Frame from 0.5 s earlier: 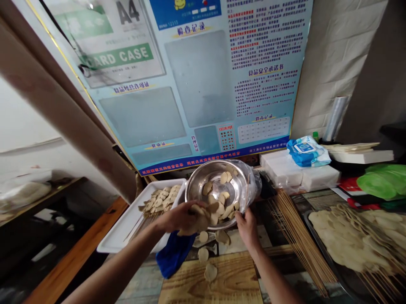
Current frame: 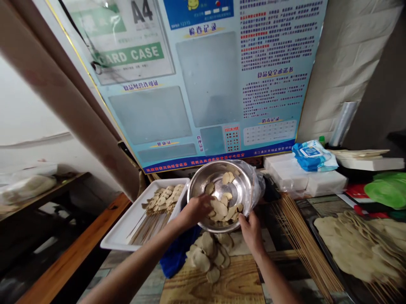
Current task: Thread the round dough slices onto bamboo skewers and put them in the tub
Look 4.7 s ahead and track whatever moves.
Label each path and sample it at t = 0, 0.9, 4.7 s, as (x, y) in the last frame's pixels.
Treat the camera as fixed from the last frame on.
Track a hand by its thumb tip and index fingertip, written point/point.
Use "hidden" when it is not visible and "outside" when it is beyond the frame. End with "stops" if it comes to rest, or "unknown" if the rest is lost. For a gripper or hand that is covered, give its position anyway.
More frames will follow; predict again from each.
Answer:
left hand: (210, 209)/(214, 203) (226, 182)/(228, 182) (232, 180)/(230, 180)

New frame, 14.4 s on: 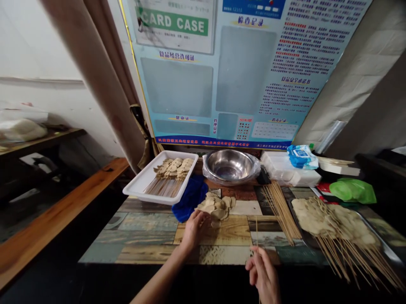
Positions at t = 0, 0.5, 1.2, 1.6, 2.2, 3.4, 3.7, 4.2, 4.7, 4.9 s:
bamboo skewer: (257, 235) (244, 256) (223, 243) (231, 245) (241, 250) (235, 240) (229, 241) (230, 241) (232, 238) (232, 237)
round dough slice: (206, 218) (219, 219) (218, 213) (221, 217) (239, 225) (238, 248) (232, 249) (234, 248) (234, 244) (234, 241)
round dough slice: hidden hidden hidden hidden hidden (222, 208) (222, 209) (224, 213) (230, 218) (231, 221)
left hand: (208, 218)/(210, 219) (216, 217)/(211, 217) (212, 211)/(213, 212) (224, 219)/(224, 217) (236, 223)/(233, 221) (218, 207)/(218, 209) (222, 207)/(224, 208) (224, 215)/(226, 213) (228, 221)/(229, 213) (230, 225)/(230, 215)
right hand: (256, 252)/(250, 249) (245, 274)/(237, 269) (231, 266)/(221, 267) (238, 264)/(227, 267) (249, 277)/(240, 275) (244, 265)/(233, 273) (239, 267)/(229, 277) (240, 265)/(230, 271) (240, 261)/(231, 267) (240, 258)/(231, 266)

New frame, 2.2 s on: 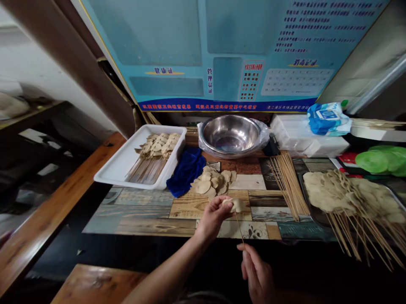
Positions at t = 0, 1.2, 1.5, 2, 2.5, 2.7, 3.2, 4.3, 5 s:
bamboo skewer: (239, 226) (231, 220) (225, 220) (227, 220) (228, 217) (229, 216) (223, 218) (225, 215) (221, 216)
round dough slice: (236, 205) (235, 228) (227, 228) (230, 227) (231, 222) (231, 220) (223, 222) (226, 219) (221, 221)
round dough slice: hidden (217, 187) (216, 189) (218, 193) (226, 197) (227, 201) (221, 204) (224, 206) (219, 208)
round dough slice: hidden hidden hidden hidden hidden hidden hidden (198, 191) (211, 189)
left hand: (232, 204)/(230, 200) (211, 187)/(213, 187) (215, 187)/(219, 186) (218, 196)/(221, 192) (223, 202)/(225, 191) (225, 207)/(226, 194) (218, 210)/(220, 211) (204, 190)/(202, 190) (207, 189)/(208, 191)
right hand: (245, 254)/(237, 248) (239, 248)/(228, 251) (233, 249)/(224, 253) (235, 246)/(226, 248) (235, 242)/(226, 244) (235, 239)/(226, 244) (228, 238)/(221, 244) (228, 235)/(223, 239) (225, 236)/(219, 242)

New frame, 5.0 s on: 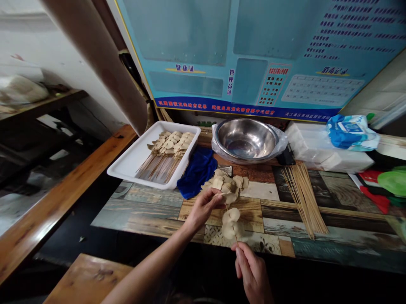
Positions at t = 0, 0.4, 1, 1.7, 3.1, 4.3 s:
round dough slice: (226, 196) (227, 197) (229, 200) (226, 206) hidden (229, 210)
round dough slice: hidden hidden hidden hidden (218, 189) (227, 199)
left hand: (223, 196)/(222, 197) (223, 197)/(223, 196) (224, 199)/(223, 198) (229, 212)/(230, 205) (214, 184)/(212, 187) (224, 199)/(224, 194)

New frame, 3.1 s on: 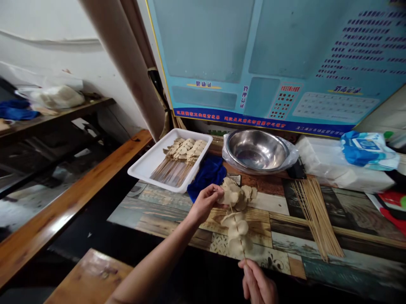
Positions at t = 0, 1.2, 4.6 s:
bamboo skewer: hidden (241, 234) (164, 164)
round dough slice: (228, 197) (237, 207) hidden
left hand: (224, 191)/(222, 194) (234, 206)/(233, 202) (174, 152)/(175, 151)

